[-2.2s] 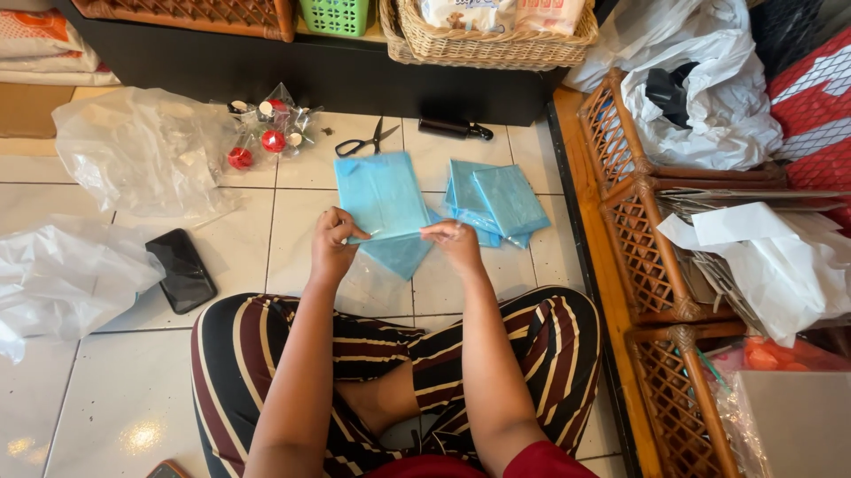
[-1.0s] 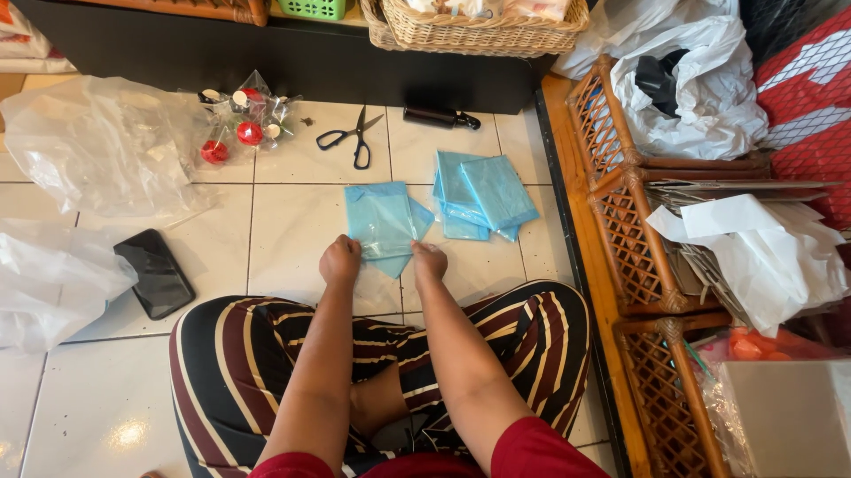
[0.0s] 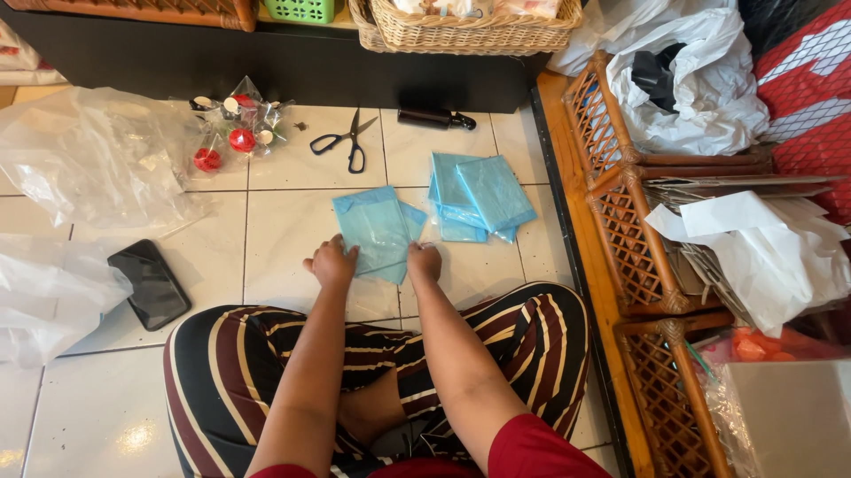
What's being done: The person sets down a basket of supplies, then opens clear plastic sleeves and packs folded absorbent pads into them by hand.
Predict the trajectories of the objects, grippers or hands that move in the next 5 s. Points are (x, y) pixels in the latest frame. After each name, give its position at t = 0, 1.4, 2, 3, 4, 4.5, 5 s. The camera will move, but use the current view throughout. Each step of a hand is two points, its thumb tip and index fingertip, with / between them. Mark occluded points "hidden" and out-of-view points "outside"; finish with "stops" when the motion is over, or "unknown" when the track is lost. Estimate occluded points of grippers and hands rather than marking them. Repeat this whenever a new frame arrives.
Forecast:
blue folded pad in clear sleeve: (372, 230) (448, 187) stops
blue folded pad in clear sleeve: (404, 242) (332, 215) (381, 286) (388, 329) (401, 326) (325, 277) (353, 248)
left hand: (355, 250)/(339, 239) (332, 235)/(327, 233) (335, 228)/(306, 208) (388, 255)/(383, 234) (395, 260)/(394, 253) (321, 232)/(316, 238) (354, 227)/(285, 194)
right hand: (413, 242)/(418, 250) (400, 237)/(399, 222) (414, 225)/(418, 226) (387, 240)/(387, 227) (498, 208)/(499, 212) (354, 263)/(370, 248) (401, 217)/(396, 217)

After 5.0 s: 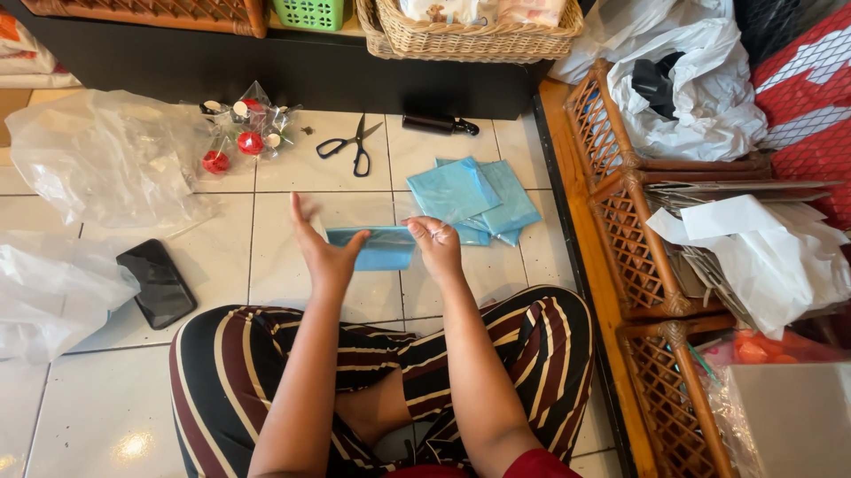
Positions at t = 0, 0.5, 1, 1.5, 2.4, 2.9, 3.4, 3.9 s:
blue folded pad in clear sleeve: (452, 191) (452, 191) (452, 191) (452, 191) (452, 191) (448, 183) (380, 216) (380, 216)
blue folded pad in clear sleeve: (371, 247) (372, 216) (380, 216) (378, 219) stops
left hand: (364, 231)/(298, 199) (351, 250)/(351, 243) (340, 267)/(355, 244) (353, 245)/(350, 252) (373, 251)/(350, 226) (369, 253)/(340, 226) (366, 250)/(342, 224) (364, 246)/(346, 226)
right hand: (409, 222)/(405, 222) (403, 251)/(401, 249) (406, 248)/(410, 251) (408, 249)/(414, 257) (439, 218)/(440, 226) (449, 210)/(447, 218) (434, 220)/(432, 229) (488, 213)/(495, 209)

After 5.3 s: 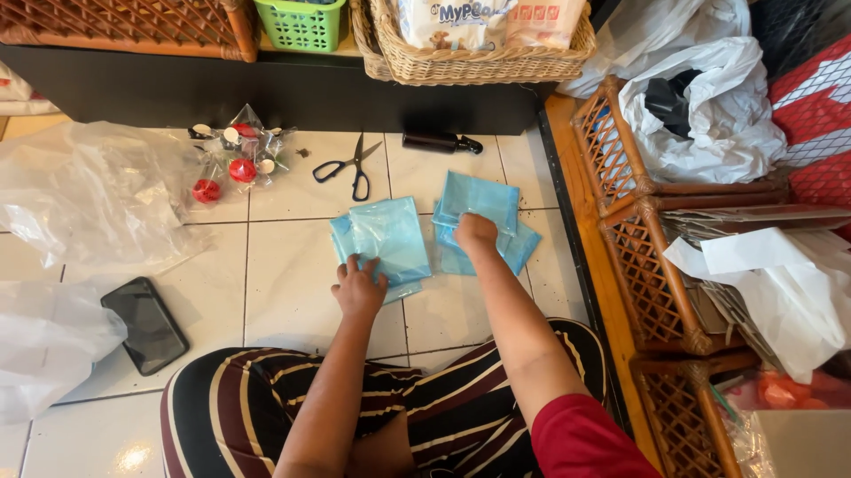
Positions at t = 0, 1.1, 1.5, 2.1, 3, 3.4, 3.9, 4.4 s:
blue folded pad in clear sleeve: (480, 203) (375, 242) (366, 239) (368, 246) (371, 250) hidden hidden hidden
blue folded pad in clear sleeve: (515, 246) (515, 246) (515, 246) (515, 246) (403, 266) (395, 272) (392, 272) (353, 259)
left hand: (382, 277)/(375, 260) (365, 272)/(349, 280) (366, 254)/(343, 251) (373, 274)/(359, 263) (378, 272)/(361, 267) (388, 282)/(372, 263) (392, 285)/(353, 238) (356, 257)/(341, 254)
right hand: (461, 231)/(464, 226) (424, 246)/(418, 236) (399, 251)/(408, 241) (422, 242)/(420, 233) (397, 265)/(407, 270) (419, 258)/(437, 249) (408, 274)/(411, 253) (463, 258)/(481, 248)

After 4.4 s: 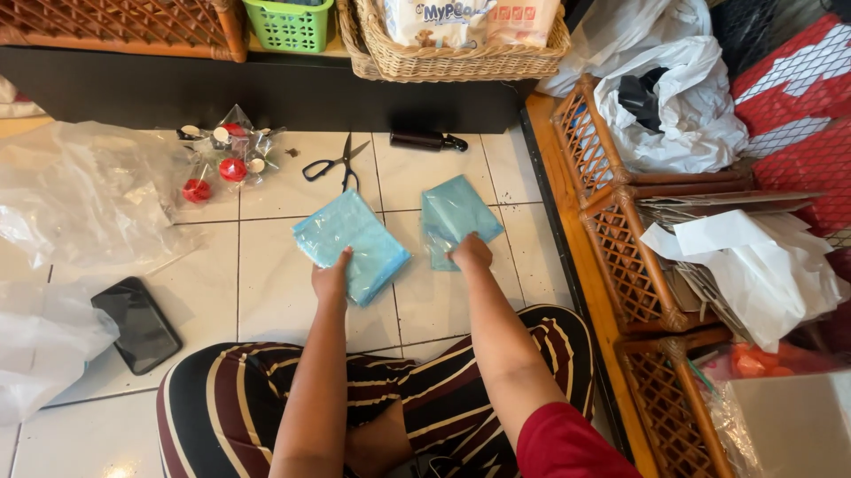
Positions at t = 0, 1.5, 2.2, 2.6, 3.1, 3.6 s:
blue folded pad in clear sleeve: (461, 212) (361, 262) (363, 269) (359, 267) (358, 267) (347, 275)
small blue folded pad in sleeve: hidden (421, 218) (415, 224) (427, 242) (418, 243) (414, 249)
left hand: (349, 250)/(334, 249) (350, 259)/(339, 260) (351, 266)/(340, 268) (349, 266)/(335, 268) (348, 264)/(336, 267) (334, 272)/(322, 275)
right hand: (452, 251)/(469, 241) (425, 222)/(449, 216) (432, 222)/(438, 230) (418, 260)/(417, 269) (427, 250)/(440, 267) (409, 261)/(411, 264)

